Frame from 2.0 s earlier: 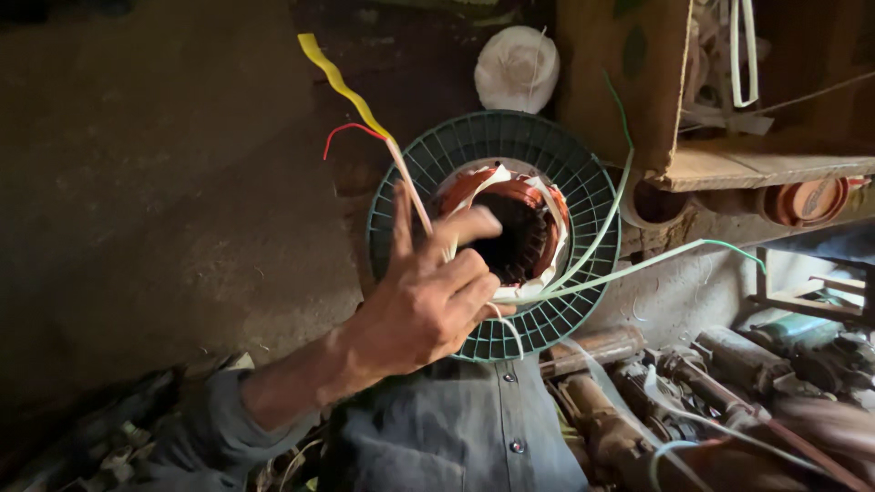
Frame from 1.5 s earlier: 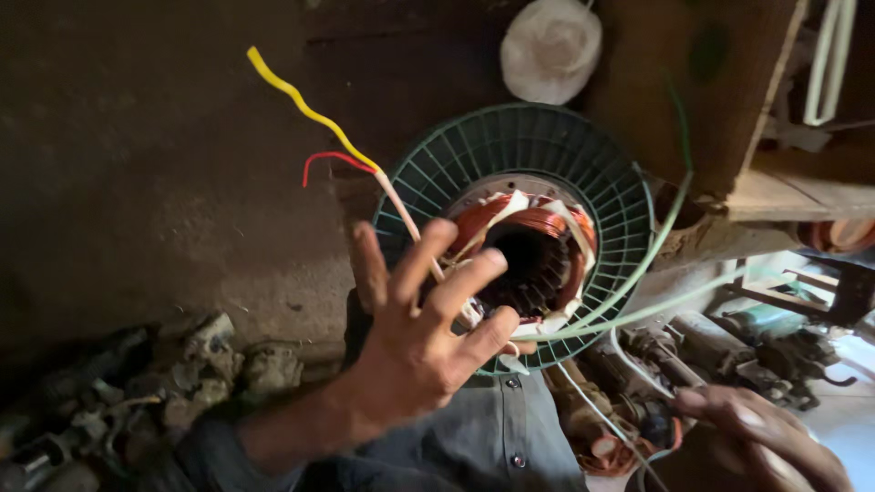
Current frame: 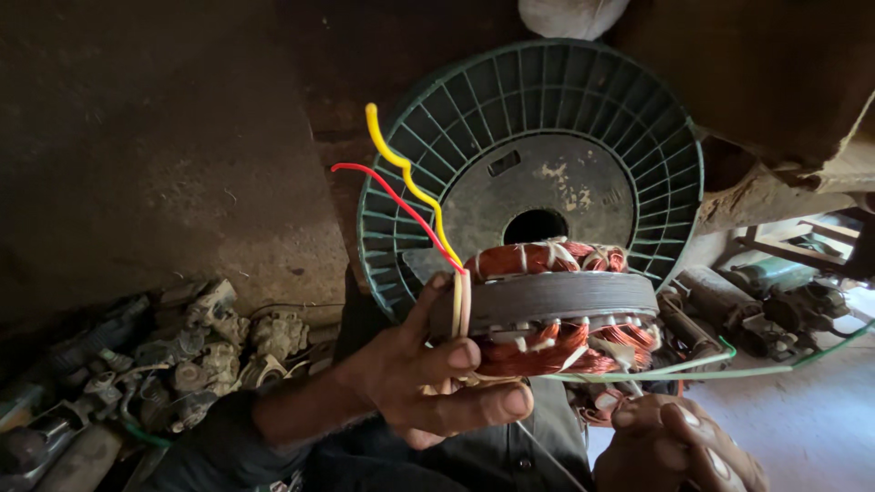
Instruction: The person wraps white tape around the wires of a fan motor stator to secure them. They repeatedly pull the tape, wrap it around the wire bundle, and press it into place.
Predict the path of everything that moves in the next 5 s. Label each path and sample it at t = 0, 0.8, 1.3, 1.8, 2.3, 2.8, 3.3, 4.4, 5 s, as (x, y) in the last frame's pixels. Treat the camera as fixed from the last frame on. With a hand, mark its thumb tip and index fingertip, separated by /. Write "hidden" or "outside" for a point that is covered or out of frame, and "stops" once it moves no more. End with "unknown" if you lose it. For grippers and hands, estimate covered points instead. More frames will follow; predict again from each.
copper-wound fan motor stator with lead wires: (554, 303) (539, 270) (588, 278) (597, 306) (587, 307) (582, 296) (586, 290) (559, 280) (559, 277)
white binding tape: (629, 380) (657, 313) (611, 331) (596, 365) outside (499, 370) (578, 321) (562, 455) (563, 451)
left hand: (460, 441)/(516, 384) (544, 371)/(541, 356) (568, 360)/(578, 373) (576, 380)/(589, 387) (569, 373)/(574, 391) (559, 378)/(566, 383) (563, 375)/(570, 387) (542, 370)/(585, 373) (547, 370)/(590, 372)
right hand: (685, 418)/(639, 415) (650, 300)/(630, 290) outside (541, 384)/(568, 383) outside (560, 361)/(574, 364) (700, 428)/(685, 440) (646, 425)/(616, 410) (637, 419)/(613, 409)

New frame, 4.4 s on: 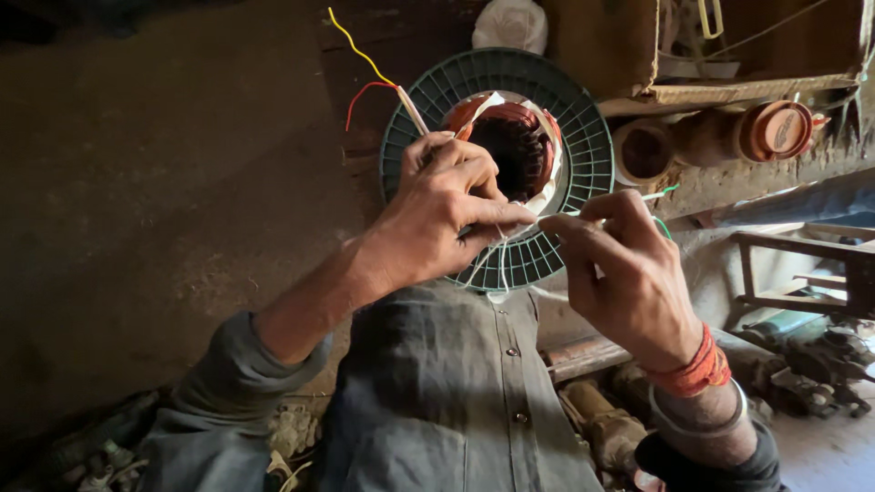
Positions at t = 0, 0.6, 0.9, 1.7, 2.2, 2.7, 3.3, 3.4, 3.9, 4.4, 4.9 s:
white binding tape: (517, 241) (517, 237) (502, 251) (496, 265) (481, 282) (556, 268) (552, 268) (559, 264) (579, 293) (523, 315) (596, 329)
left hand: (508, 240)/(531, 219) (511, 238)/(535, 219) (506, 238)/(534, 220) (514, 233)/(535, 221) (508, 228)/(531, 218) (514, 230)/(530, 220) (513, 228)/(535, 213) (512, 231)/(533, 214) (513, 230)/(517, 204) (519, 239)/(522, 217) (514, 240)/(519, 212)
right hand: (577, 241)/(548, 217) (571, 242)/(547, 220) (550, 276)/(527, 260) (524, 266)/(509, 255) (478, 354)/(472, 352) (557, 364)/(553, 347) (560, 359)/(546, 319) (592, 359)/(566, 306) (739, 375)/(720, 365) (589, 364)/(595, 357) (715, 398)/(693, 380)

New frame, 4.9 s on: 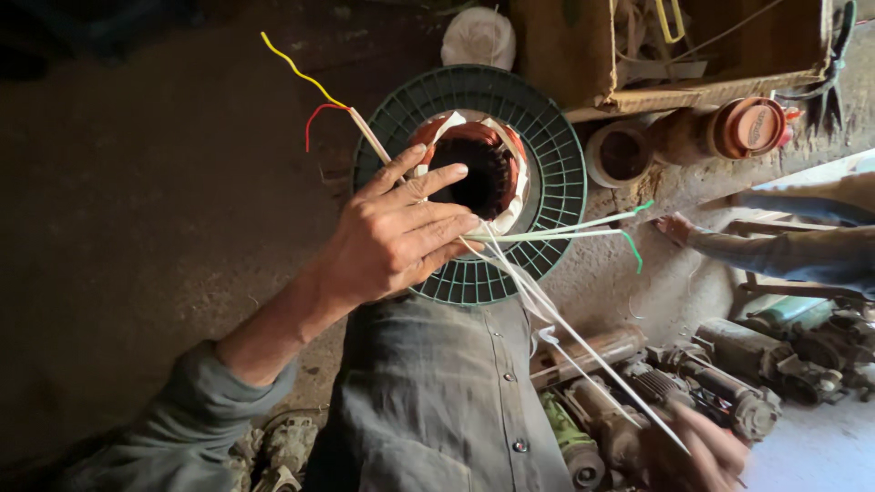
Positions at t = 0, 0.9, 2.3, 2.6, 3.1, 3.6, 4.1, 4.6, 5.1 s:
copper-wound fan motor stator with lead wires: (468, 175) (463, 172) (461, 181) (461, 175) (462, 177) (464, 168) (449, 176) (454, 166) (455, 163)
white binding tape: (574, 335) (482, 258) (504, 254) (511, 257) (516, 250) (504, 238) (540, 209) stops
left hand: (471, 251)/(474, 223) (472, 247)/(466, 220) (472, 256)/(459, 235) (469, 248)/(458, 222) (469, 254)/(457, 239) (471, 258)/(467, 215) (482, 248)/(470, 220) (468, 246)/(459, 221) (468, 241)/(448, 220)
right hand: (698, 401)/(678, 382) (473, 283)/(490, 267) (521, 250)/(556, 286) (499, 268)/(537, 280) (494, 255)/(550, 286) (517, 249)/(519, 248) (518, 207)/(514, 217) (510, 206)/(509, 214) (512, 201)/(513, 210)

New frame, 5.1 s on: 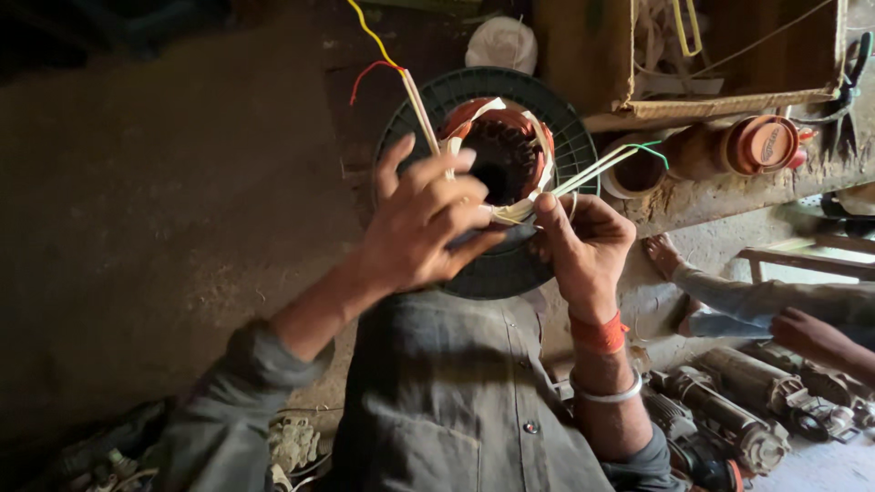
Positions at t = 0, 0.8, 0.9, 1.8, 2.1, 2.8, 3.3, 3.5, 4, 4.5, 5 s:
copper-wound fan motor stator with lead wires: (495, 159) (496, 158) (497, 158) (500, 157) (499, 157) (500, 158) (503, 158) (504, 163) (499, 159) (515, 154) (515, 154)
white binding tape: (571, 208) (573, 205) (572, 205) (574, 205) (574, 205) (574, 210) (539, 241) (540, 249) (544, 257) (564, 331) (578, 308)
left hand: (503, 234)/(488, 211) (478, 239)/(498, 226) (479, 239)/(497, 226) (482, 239)/(496, 228) (483, 241)/(499, 230) (506, 227)/(504, 202) (510, 235)/(504, 204) (508, 240)/(501, 207) (516, 275)/(517, 203) (490, 434)/(506, 401) (406, 302)/(401, 289)
right hand: (546, 198)/(545, 208) (546, 198)/(546, 208) (546, 199)/(546, 208) (547, 200)/(547, 210) (547, 201)/(548, 210) (545, 204)/(548, 212) (514, 255)/(531, 240) (524, 252)/(554, 271) (550, 277)/(558, 274) (696, 269)/(700, 264) (854, 286)/(813, 286)

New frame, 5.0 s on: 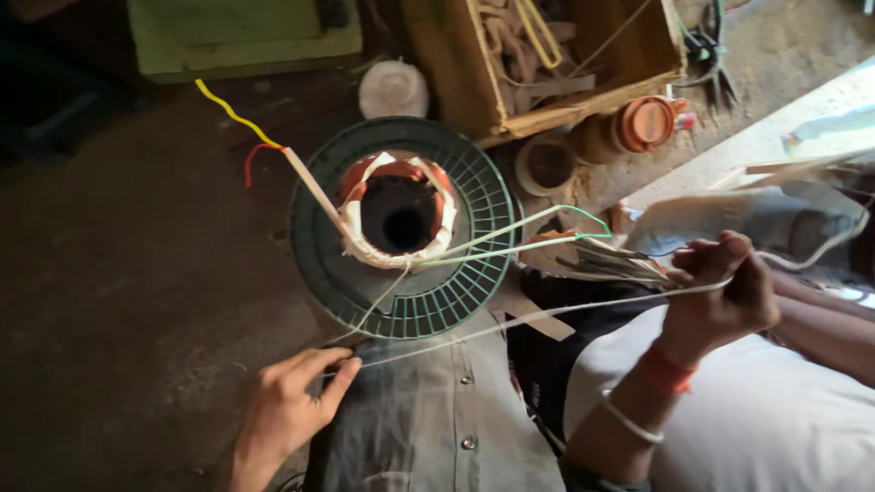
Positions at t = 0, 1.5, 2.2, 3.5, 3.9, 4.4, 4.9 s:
white binding tape: (513, 324) (389, 299) (507, 294) (390, 305) (372, 307) (352, 312) (409, 303)
thin copper wire lacing needle: hidden (478, 290) hidden hidden (485, 283) (463, 260) (461, 297)
left hand: (354, 362)/(347, 350) (513, 302)/(527, 277) (436, 351)/(438, 293) (382, 381)/(384, 376) (464, 363)/(448, 385) (446, 353)/(452, 361) (415, 276)/(397, 246)
right hand: (741, 240)/(711, 247) (504, 316)/(493, 313) (548, 308)/(543, 310) (651, 253)/(628, 272) (489, 324)/(477, 318) (477, 280)/(484, 266) (474, 219)/(481, 222)

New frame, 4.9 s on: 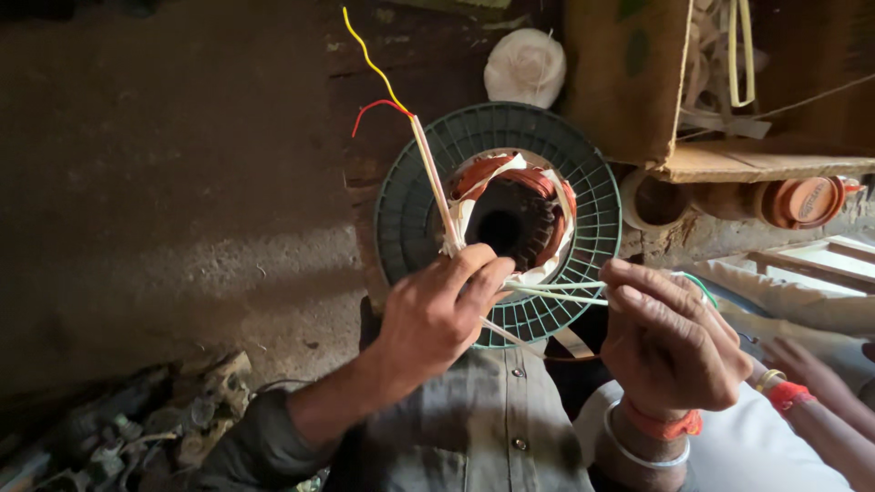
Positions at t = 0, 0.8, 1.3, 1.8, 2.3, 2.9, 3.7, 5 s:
copper-wound fan motor stator with lead wires: (511, 219) (517, 229) (517, 230) (520, 226) (523, 223) (503, 230) (547, 233) (547, 233)
white binding tape: (503, 333) (499, 351) (500, 355) (507, 353) (491, 335) (429, 340) (645, 365) (500, 311)
thin copper wire lacing needle: (571, 358) (543, 355) (546, 342) hidden hidden hidden hidden hidden
left hand: (508, 295)/(505, 262) (495, 305)/(477, 313) (494, 308)/(479, 322) (489, 308)/(478, 319) (476, 304)/(496, 299) (452, 296)/(481, 294) (493, 414)/(495, 408) (489, 343)/(529, 267)
right hand: (616, 275)/(628, 286) (565, 284)/(560, 275) (570, 286)/(547, 273) (564, 296)/(538, 270) (549, 279)/(530, 264) (513, 269)/(500, 259) outside (561, 383)/(571, 370)

